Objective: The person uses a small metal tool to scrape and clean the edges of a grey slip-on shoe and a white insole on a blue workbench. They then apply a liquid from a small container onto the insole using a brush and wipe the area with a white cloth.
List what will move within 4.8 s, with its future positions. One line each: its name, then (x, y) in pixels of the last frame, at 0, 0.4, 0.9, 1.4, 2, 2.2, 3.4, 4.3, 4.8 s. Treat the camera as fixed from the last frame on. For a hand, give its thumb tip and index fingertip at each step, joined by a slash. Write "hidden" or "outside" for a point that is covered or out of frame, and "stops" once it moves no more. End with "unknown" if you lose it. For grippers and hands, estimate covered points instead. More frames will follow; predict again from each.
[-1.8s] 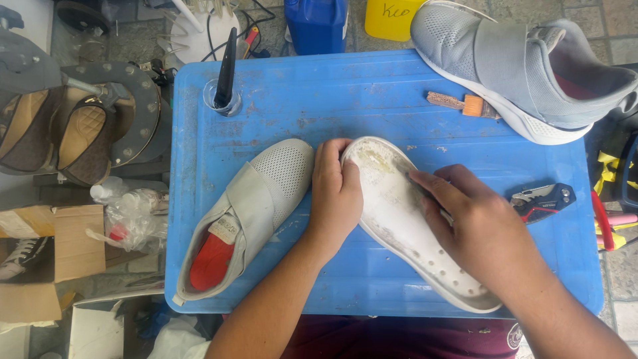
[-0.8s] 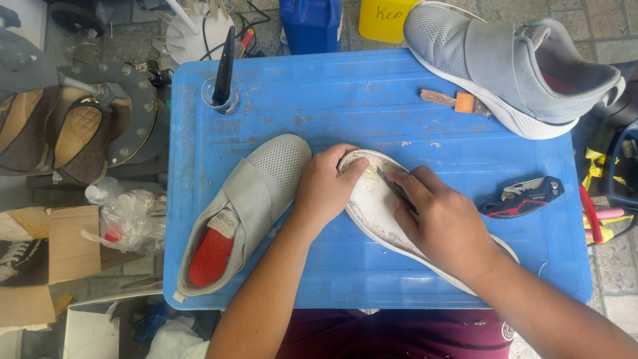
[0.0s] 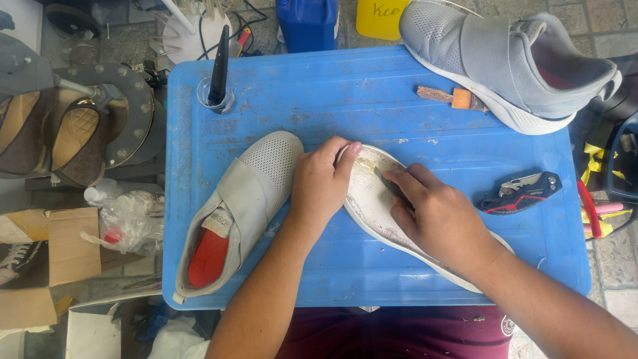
white shoe sole: (419, 219) (423, 217) (413, 246) (359, 213) (310, 206) (293, 169) (384, 192) (368, 187) (312, 199)
slim metal craft knife with red end: (397, 189) (456, 166) (421, 169) (437, 171) (423, 186) (420, 156) (443, 150) (436, 162) (433, 170)
left hand: (359, 145)/(354, 150) (363, 150)/(352, 142) (362, 145)/(360, 158) (363, 166)/(364, 138) (386, 207)/(349, 101) (369, 192)/(322, 96) (382, 197)/(354, 98) (381, 184)/(348, 101) (375, 159)/(367, 146)
right hand: (394, 203)/(389, 174) (421, 184)/(439, 154) (383, 166)/(382, 167) (417, 143)/(424, 131) (400, 151)/(407, 144) (410, 151)/(417, 141) (398, 163)/(397, 149) (396, 164)/(396, 155) (389, 164)/(388, 156)

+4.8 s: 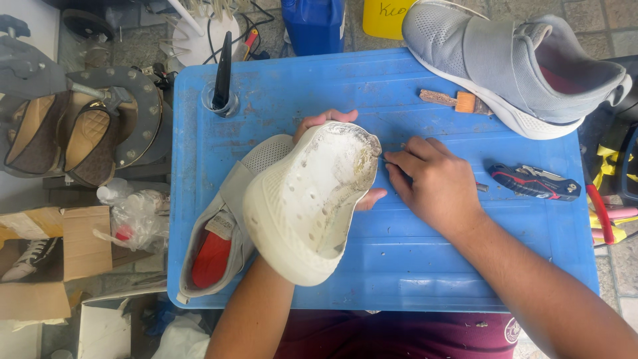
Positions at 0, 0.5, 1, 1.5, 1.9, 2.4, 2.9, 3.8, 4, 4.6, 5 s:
white shoe sole: (312, 201) (316, 202) (324, 201) (332, 208) (334, 212) (343, 215) (343, 206) (344, 214) (334, 202) (331, 184) (339, 190)
slim metal craft knife with red end: (435, 173) (438, 164) (440, 166) (440, 161) (440, 163) (437, 160) (442, 167) (441, 158) (445, 160) (451, 153) (450, 153)
left hand: (374, 162)/(368, 148) (355, 118)/(370, 147) (385, 197)/(343, 125) (391, 197)/(340, 126) (389, 199)/(340, 128) (393, 197)/(340, 129) (392, 193)/(341, 123) (395, 195)/(347, 126) (396, 196)/(346, 119) (394, 191)/(350, 113) (397, 190)/(356, 115)
right hand: (391, 167)/(389, 158) (396, 158)/(396, 149) (398, 160)/(396, 151) (398, 155)/(398, 147) (397, 156)/(397, 148) (395, 156)/(395, 148) (398, 159)/(397, 150) (400, 156)/(399, 148) (402, 160)/(399, 150) (405, 156)/(402, 145) (403, 154)/(402, 146)

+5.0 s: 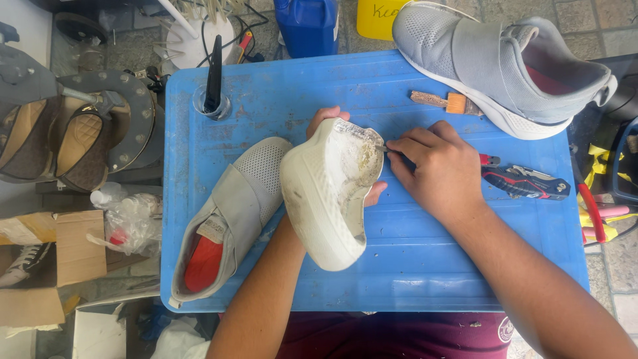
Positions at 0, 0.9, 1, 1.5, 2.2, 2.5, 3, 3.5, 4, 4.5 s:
white shoe sole: (331, 191) (330, 191) (329, 188) (295, 191) (327, 241) (330, 248) (344, 249) (344, 247) (344, 247) (350, 247)
slim metal craft knife with red end: (441, 155) (440, 152) (438, 155) (438, 155) (438, 154) (438, 147) (435, 144) (435, 144) (434, 143) (432, 137)
left hand: (388, 191)/(347, 117) (387, 191)/(349, 118) (386, 191)/(346, 116) (369, 205)/(299, 111) (347, 181)/(338, 139) (360, 148)/(358, 140) (363, 145)/(354, 143) stops
right hand: (394, 155)/(393, 147) (394, 151)/(392, 143) (393, 154)/(391, 144) (394, 153)/(392, 144) (391, 160)/(387, 146) (397, 163)/(388, 149) (391, 160)/(388, 146) (393, 161)/(388, 147) (395, 158)/(387, 145) (389, 151)/(383, 139)

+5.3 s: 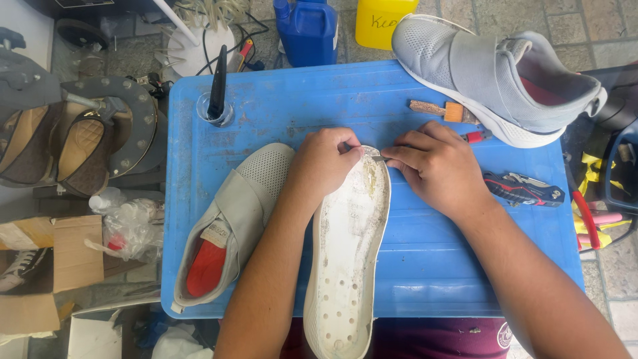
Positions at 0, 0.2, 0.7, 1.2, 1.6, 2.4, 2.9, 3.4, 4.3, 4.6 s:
white shoe sole: (347, 251) (354, 250) (404, 210) (403, 199) (398, 213) (364, 144) (359, 144) (363, 140) stops
slim metal craft knife with red end: (431, 147) (431, 150) (433, 163) (414, 196) (411, 221) (409, 172) (408, 190) (410, 192) stops
left hand: (363, 149)/(358, 149) (363, 148)/(357, 146) (339, 144)/(337, 128) (327, 173)/(315, 163) (366, 190)/(363, 174) (344, 157)/(333, 152) (353, 159)/(331, 155) stops
right hand: (395, 164)/(387, 154) (392, 162)/(386, 151) (403, 173)/(392, 155) (415, 205)/(404, 182) (406, 228)/(386, 206) (379, 187)/(372, 175) (373, 196)/(370, 184) (373, 201)/(373, 193) (375, 208)/(374, 201) (376, 207)/(377, 199)

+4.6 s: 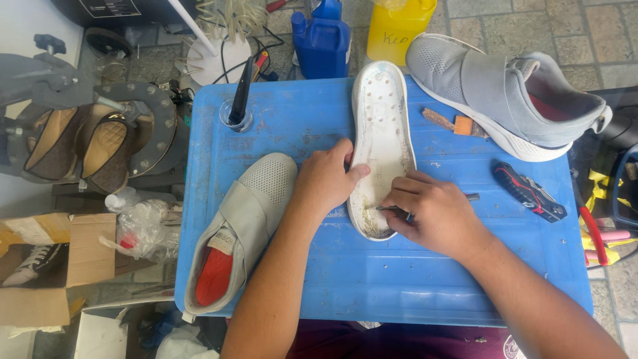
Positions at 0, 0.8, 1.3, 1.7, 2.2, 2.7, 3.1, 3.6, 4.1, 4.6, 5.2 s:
white shoe sole: (382, 152) (384, 181) stops
slim metal craft knife with red end: (426, 202) (468, 165) (460, 195) (479, 185) (474, 180) stops
black brush: (241, 92) (241, 92) (241, 92) (241, 95) (261, 91) (384, 147) (427, 174) (431, 164) (434, 173) (407, 231) (433, 183)
small clear plastic cup: (236, 116) (236, 116) (238, 118) (240, 119) (257, 117) (357, 167) (392, 189) (385, 189) (342, 165) (334, 153) (323, 161)
left hand: (368, 169)/(349, 162) (317, 178)/(310, 181) (271, 132)/(202, 95) (255, 129)/(219, 104) (278, 126)/(244, 103) (377, 181)/(356, 145) (406, 206)/(394, 166) (403, 204)/(386, 166) (361, 179)/(340, 144) (351, 166)/(331, 132) (340, 176)/(320, 144)
right hand: (388, 216)/(389, 208) (430, 147)/(436, 150) (410, 184)/(434, 179) (440, 172)/(448, 150) (405, 184)/(404, 161) (419, 179)/(421, 142) (435, 161)/(426, 154) (462, 145)/(441, 146) (448, 157)/(442, 155) (400, 235)/(402, 229) (443, 170)/(436, 173)

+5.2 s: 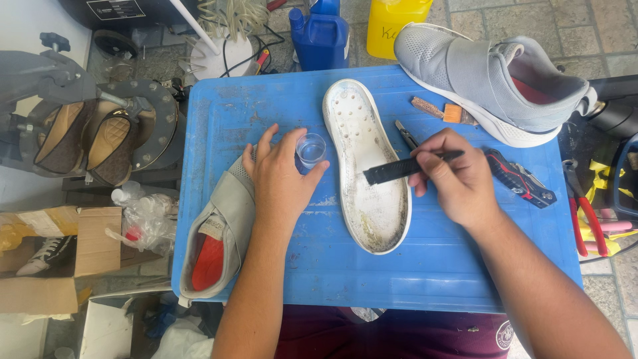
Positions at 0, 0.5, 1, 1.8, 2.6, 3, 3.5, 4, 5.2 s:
white shoe sole: (367, 168) (367, 168) (376, 175) (386, 163) (328, 283) (345, 286) (305, 259) (256, 228) (288, 190)
black brush: (411, 167) (425, 141) (422, 147) (435, 150) (421, 145) (399, 120) (381, 112) (367, 163) (376, 158)
small clear plastic cup: (310, 151) (312, 158) (312, 158) (312, 158) (312, 158) (312, 158) (312, 158) (312, 158) (357, 132)
left hand: (327, 165)/(306, 133) (324, 177)/(296, 140) (373, 191)/(344, 168) (378, 177)/(362, 141) (365, 313)/(350, 246) (302, 250)/(355, 216) (299, 238)/(307, 215) (258, 201)/(252, 176) (280, 140)/(273, 104)
right hand: (424, 155)/(418, 158) (448, 131)/(436, 131) (459, 131)/(440, 137) (486, 130)/(455, 137) (468, 139)/(437, 144) (441, 107)/(414, 115) (427, 97)/(403, 103) (357, 135)/(355, 136) (359, 151)/(354, 117)

